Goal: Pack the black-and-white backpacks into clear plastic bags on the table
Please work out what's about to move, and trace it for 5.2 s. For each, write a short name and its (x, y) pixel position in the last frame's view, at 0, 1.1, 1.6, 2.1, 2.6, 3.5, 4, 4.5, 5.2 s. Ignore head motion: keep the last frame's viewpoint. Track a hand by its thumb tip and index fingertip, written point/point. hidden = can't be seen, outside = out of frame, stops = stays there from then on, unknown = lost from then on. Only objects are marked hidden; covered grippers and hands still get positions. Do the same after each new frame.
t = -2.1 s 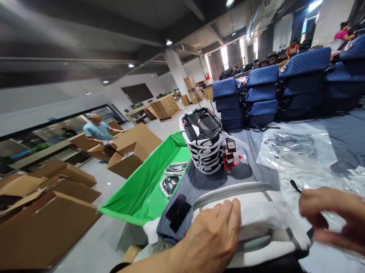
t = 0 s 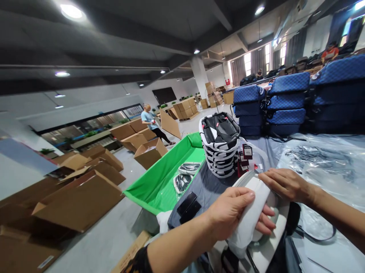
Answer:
black-and-white backpack: (262, 231) hidden (242, 210) (247, 223) (243, 223) (250, 230) (248, 221) (244, 215) (243, 195)
white translucent wrapping sheet: (251, 212) hidden (227, 185) (236, 194) (238, 198) (240, 200) (240, 187) (232, 181) (232, 171)
right hand: (268, 182)/(254, 179) outside outside (247, 174)/(254, 188) (242, 181)/(253, 191) (251, 183)/(262, 208) (265, 232)/(260, 202) (252, 244)/(248, 216) (259, 203)/(251, 179)

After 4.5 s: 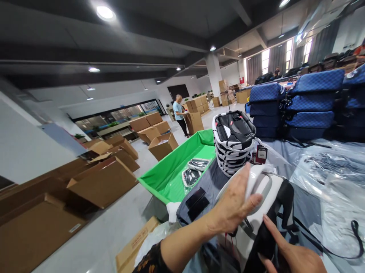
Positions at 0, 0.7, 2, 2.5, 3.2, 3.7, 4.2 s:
black-and-white backpack: (262, 220) (260, 199) (257, 195) stops
white translucent wrapping sheet: (253, 182) (248, 170) stops
white translucent wrapping sheet: hidden hidden outside outside (262, 253) (252, 234) (259, 234)
left hand: (261, 194)/(251, 164) (254, 184)/(247, 182) outside outside (240, 212)/(235, 210) (239, 215)/(234, 204) (239, 197)/(231, 196)
right hand: (268, 252)/(266, 222) (277, 210)/(269, 183) outside unknown

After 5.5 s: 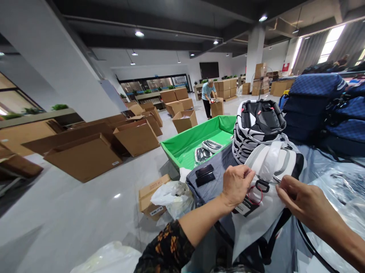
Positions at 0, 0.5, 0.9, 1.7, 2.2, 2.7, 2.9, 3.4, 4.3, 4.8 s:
white translucent wrapping sheet: (259, 218) (271, 219) (261, 214) (256, 200) (262, 204) (268, 199) (265, 201) (265, 207) hidden hidden
left hand: (254, 173)/(253, 180) (253, 176)/(246, 182) (249, 171)/(246, 176) (250, 178)/(247, 185) (249, 182)/(254, 184) (262, 193)/(263, 188) (258, 193)/(258, 183) (272, 179)/(266, 192) unknown
right hand: (272, 186)/(286, 198) (273, 183)/(287, 196) (262, 175)/(278, 188) (254, 180)/(248, 178) (262, 178)/(257, 183) (266, 178)/(257, 182) (271, 185)/(266, 188) (273, 188)/(266, 189) outside outside

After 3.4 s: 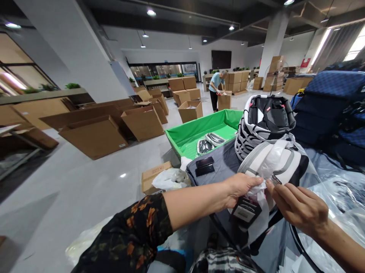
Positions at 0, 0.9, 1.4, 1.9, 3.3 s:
white translucent wrapping sheet: (261, 205) hidden hidden (251, 202) (257, 200)
right hand: (272, 187)/(264, 187) outside outside outside (265, 190)/(268, 200)

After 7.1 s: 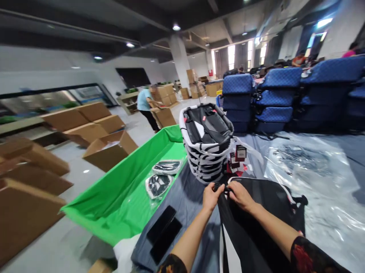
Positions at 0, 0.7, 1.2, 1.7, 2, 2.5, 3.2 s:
black-and-white backpack: (259, 227) (264, 236) (263, 228) (265, 229) (264, 196) (273, 233) (267, 250)
left hand: (226, 186)/(221, 191) (245, 182)/(238, 186) (278, 201)/(282, 192) (288, 209)/(295, 207) (294, 211)/(301, 207) (274, 250)/(282, 248) outside

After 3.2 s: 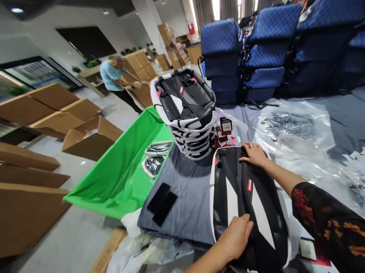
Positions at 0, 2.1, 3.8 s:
left hand: (251, 224)/(252, 230) (213, 208)/(215, 199) (211, 175)/(205, 162)
right hand: (237, 158)/(242, 149) (245, 155)/(245, 147) unknown

